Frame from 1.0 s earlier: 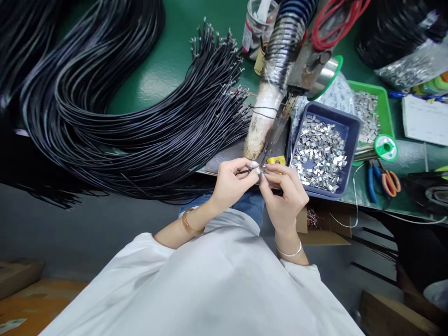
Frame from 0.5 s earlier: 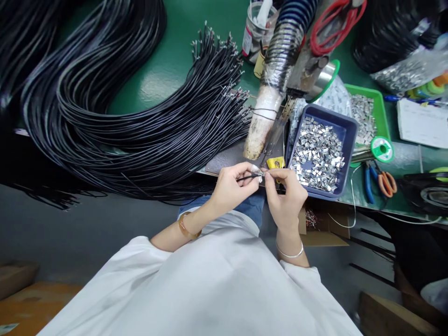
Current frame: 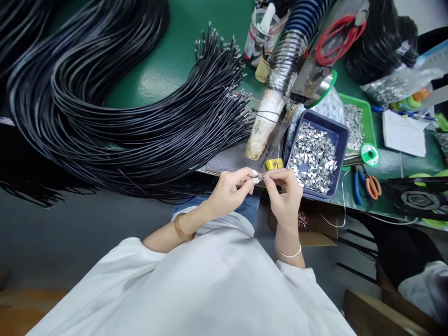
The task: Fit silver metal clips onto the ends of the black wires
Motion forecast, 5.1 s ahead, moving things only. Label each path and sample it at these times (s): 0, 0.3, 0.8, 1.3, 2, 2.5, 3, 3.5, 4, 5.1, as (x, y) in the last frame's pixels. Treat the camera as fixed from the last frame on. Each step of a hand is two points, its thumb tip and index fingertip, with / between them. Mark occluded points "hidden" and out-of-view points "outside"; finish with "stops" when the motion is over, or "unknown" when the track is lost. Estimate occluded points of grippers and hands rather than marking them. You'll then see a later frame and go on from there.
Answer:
black wire: (242, 184) (242, 180) (243, 174) (242, 175) (242, 187) (239, 179) (242, 175) (241, 175) (230, 214) hidden
silver metal clip: (261, 176) (262, 173) (262, 170) (261, 172) (263, 178) (261, 174) (263, 169) (264, 171) (240, 215) hidden
left hand: (257, 180)/(258, 185) (258, 177)/(259, 180) (259, 174)/(258, 174) (258, 175)/(258, 175) (260, 186)/(257, 187) (262, 180)/(257, 180) (263, 174)/(259, 175) (261, 175)/(260, 175) (234, 215)/(236, 216) unknown
right hand: (266, 178)/(267, 181) (264, 180)/(264, 180) (263, 176)/(262, 176) (263, 179)/(262, 180) (263, 185)/(264, 183) (290, 184)/(299, 176) (264, 178)/(264, 179) (263, 182)/(264, 184) (300, 177)/(303, 180) (322, 177)/(322, 180)

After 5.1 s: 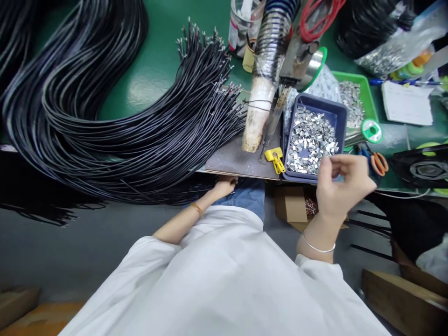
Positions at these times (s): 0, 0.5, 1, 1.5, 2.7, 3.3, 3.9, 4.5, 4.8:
black wire: hidden (240, 163) (243, 168) (247, 168) (245, 177) (245, 179) (246, 179) (242, 172) (240, 169)
silver metal clip: hidden hidden hidden (312, 163) (263, 170) (262, 172) (262, 174) (264, 168) (261, 162)
right hand: (323, 160)/(324, 163) (308, 148)/(305, 151) (307, 150)/(306, 154) (315, 155)/(318, 162) (264, 173)/(264, 172) (263, 174)/(263, 173) (264, 175)/(264, 177) (271, 175)/(270, 174) (267, 172)/(266, 172)

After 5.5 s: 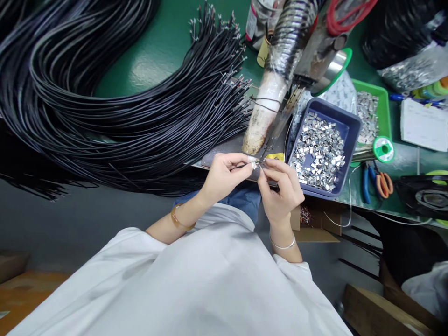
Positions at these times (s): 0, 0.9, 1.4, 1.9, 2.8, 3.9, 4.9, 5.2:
black wire: (238, 165) (239, 169) (238, 168) (239, 169) (236, 176) (238, 173) (236, 175) (238, 170)
silver metal clip: (261, 162) (261, 164) (261, 164) (261, 165) (263, 172) (263, 168) (262, 169) (263, 165)
left hand: (259, 167)/(257, 168) (256, 170)/(256, 170) (257, 170)/(255, 170) (256, 172)/(255, 171) (256, 178)/(258, 179) (255, 174)/(259, 171) (256, 174)/(258, 172) (259, 171)/(257, 170)
right hand: (262, 173)/(260, 173) (261, 173)/(262, 174) (261, 173)/(262, 175) (262, 174)/(263, 176) (272, 174)/(274, 174) (271, 177)/(273, 174) (285, 175)/(287, 169) (266, 174)/(267, 175)

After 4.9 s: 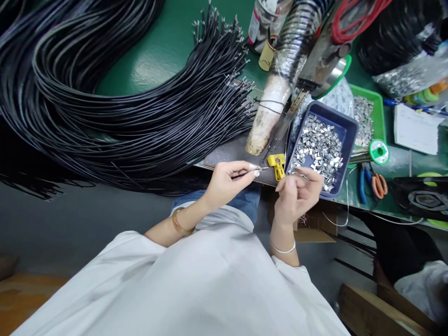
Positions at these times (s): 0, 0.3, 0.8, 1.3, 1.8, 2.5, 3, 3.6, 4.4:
black wire: (239, 175) (241, 169) (242, 169) (243, 168) (240, 185) hidden hidden hidden hidden
silver metal clip: (265, 169) (266, 165) (265, 166) (267, 165) (260, 188) hidden hidden hidden hidden
black wire: hidden hidden hidden hidden hidden (223, 140) (233, 169) (242, 174) (246, 182)
silver metal clip: hidden hidden hidden hidden hidden hidden (305, 160) (262, 172) (263, 177)
left hand: (259, 174)/(260, 172) (262, 171)/(260, 170) (262, 171)/(262, 169) (262, 170)/(260, 169) (255, 190)/(254, 191) (226, 137)/(231, 133) (252, 174)/(252, 172) (265, 178)/(256, 177) (260, 179)/(259, 185)
right hand: (287, 175)/(289, 169) (269, 174)/(270, 175) (266, 175)/(268, 178) (267, 175)/(268, 178) (314, 191)/(307, 195) (303, 160)/(302, 164) (308, 161)/(308, 165) (264, 175)/(262, 176) (267, 178)/(264, 179)

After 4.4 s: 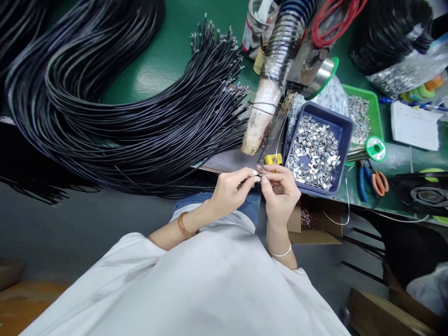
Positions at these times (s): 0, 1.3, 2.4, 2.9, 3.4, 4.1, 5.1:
black wire: (243, 181) (239, 174) (240, 167) stops
silver metal clip: (260, 175) (256, 177) (259, 165) stops
left hand: (256, 178)/(256, 184) (262, 180)/(253, 178) (257, 168)/(256, 169) (257, 167)/(256, 168) (256, 168)/(255, 169) (256, 170)/(254, 174) (257, 169)/(257, 170)

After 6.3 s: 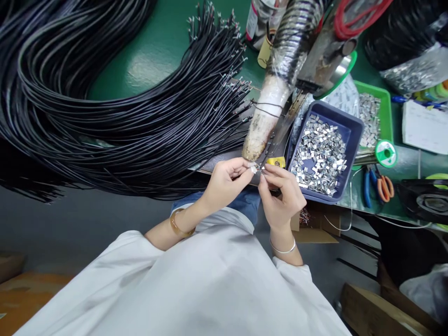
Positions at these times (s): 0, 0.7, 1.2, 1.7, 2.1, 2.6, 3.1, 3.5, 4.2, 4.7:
black wire: (238, 175) (240, 183) (235, 179) (239, 175) (238, 179) (217, 164) hidden hidden hidden hidden
silver metal clip: (261, 168) (263, 176) (259, 176) (263, 169) (259, 176) (231, 154) hidden hidden hidden hidden
black wire: hidden hidden hidden hidden hidden hidden (208, 135) (242, 185) (243, 188) (239, 186)
silver metal clip: hidden hidden hidden hidden hidden hidden hidden (279, 180) (263, 183) (261, 182)
left hand: (259, 172)/(255, 177) (257, 183)/(258, 182) (259, 182)/(253, 182) (258, 174)/(259, 177) (256, 178)/(256, 181) (232, 163)/(235, 156) (220, 135)/(221, 135) (258, 184)/(259, 190) (260, 185)/(259, 192) (260, 185)/(253, 197)
right hand: (262, 178)/(261, 177) (264, 184)/(265, 179) (296, 185)/(301, 178) (262, 176)/(263, 177) (260, 185)/(264, 187) (311, 172)/(313, 175) (319, 166)/(320, 170) (286, 183)/(289, 189) (268, 184)/(265, 185) (265, 184)/(264, 183)

